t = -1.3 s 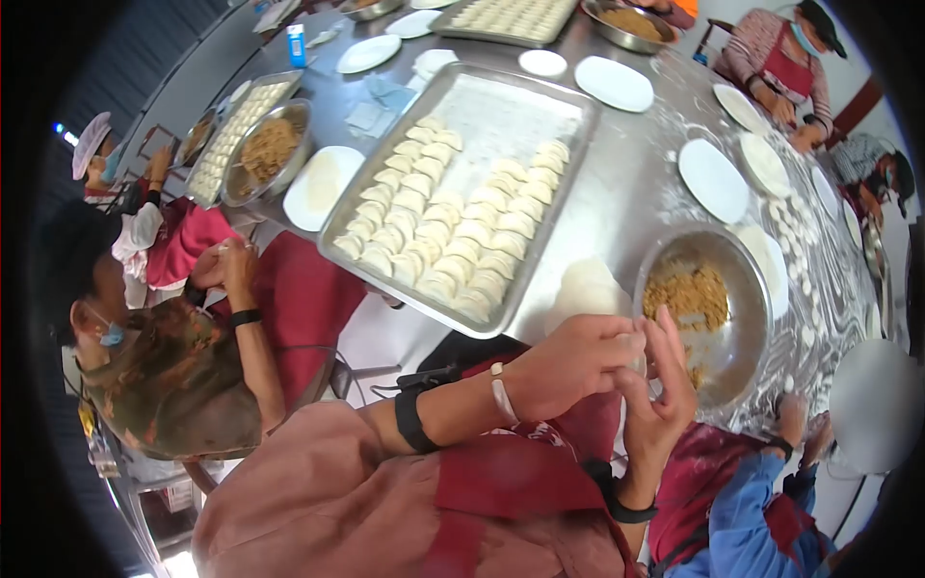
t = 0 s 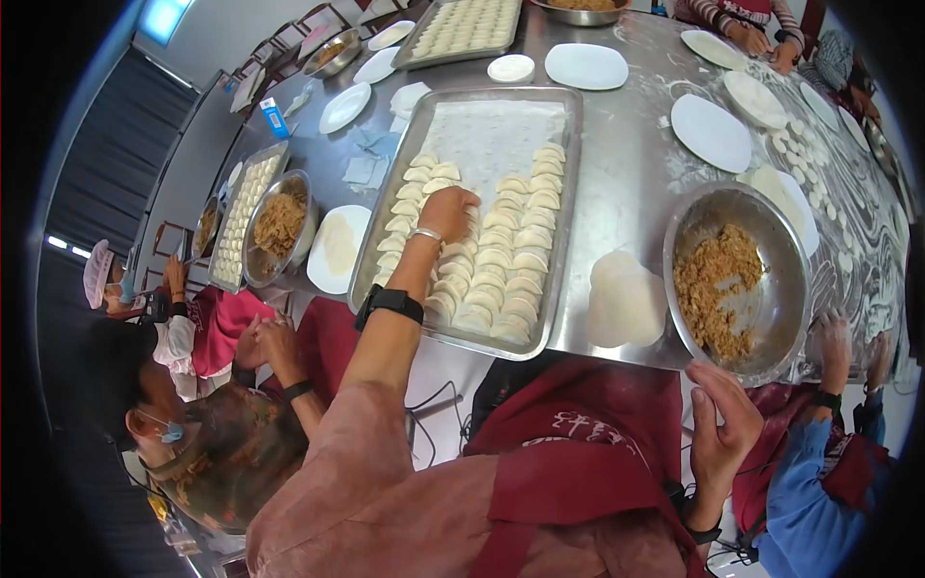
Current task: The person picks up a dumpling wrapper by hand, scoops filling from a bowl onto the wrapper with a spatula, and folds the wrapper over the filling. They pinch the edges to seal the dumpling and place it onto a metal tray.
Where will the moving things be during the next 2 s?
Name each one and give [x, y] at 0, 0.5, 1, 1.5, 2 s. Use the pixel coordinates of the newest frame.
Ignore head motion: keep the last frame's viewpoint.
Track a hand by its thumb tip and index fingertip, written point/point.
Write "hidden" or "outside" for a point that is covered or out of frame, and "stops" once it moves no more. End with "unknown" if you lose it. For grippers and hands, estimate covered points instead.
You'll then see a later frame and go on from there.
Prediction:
round dumpling wrapper: [623, 292] [623, 292] [642, 300] [646, 305] [624, 311]
left hand: [459, 214]/[475, 203] [468, 210]/[477, 185] [639, 305]/[646, 283] [638, 302]/[648, 290] [618, 305]/[624, 299]
right hand: [698, 392]/[699, 374] [715, 399]/[720, 382] [751, 402]/[757, 388] [749, 409]/[761, 382] [730, 378]/[737, 366]

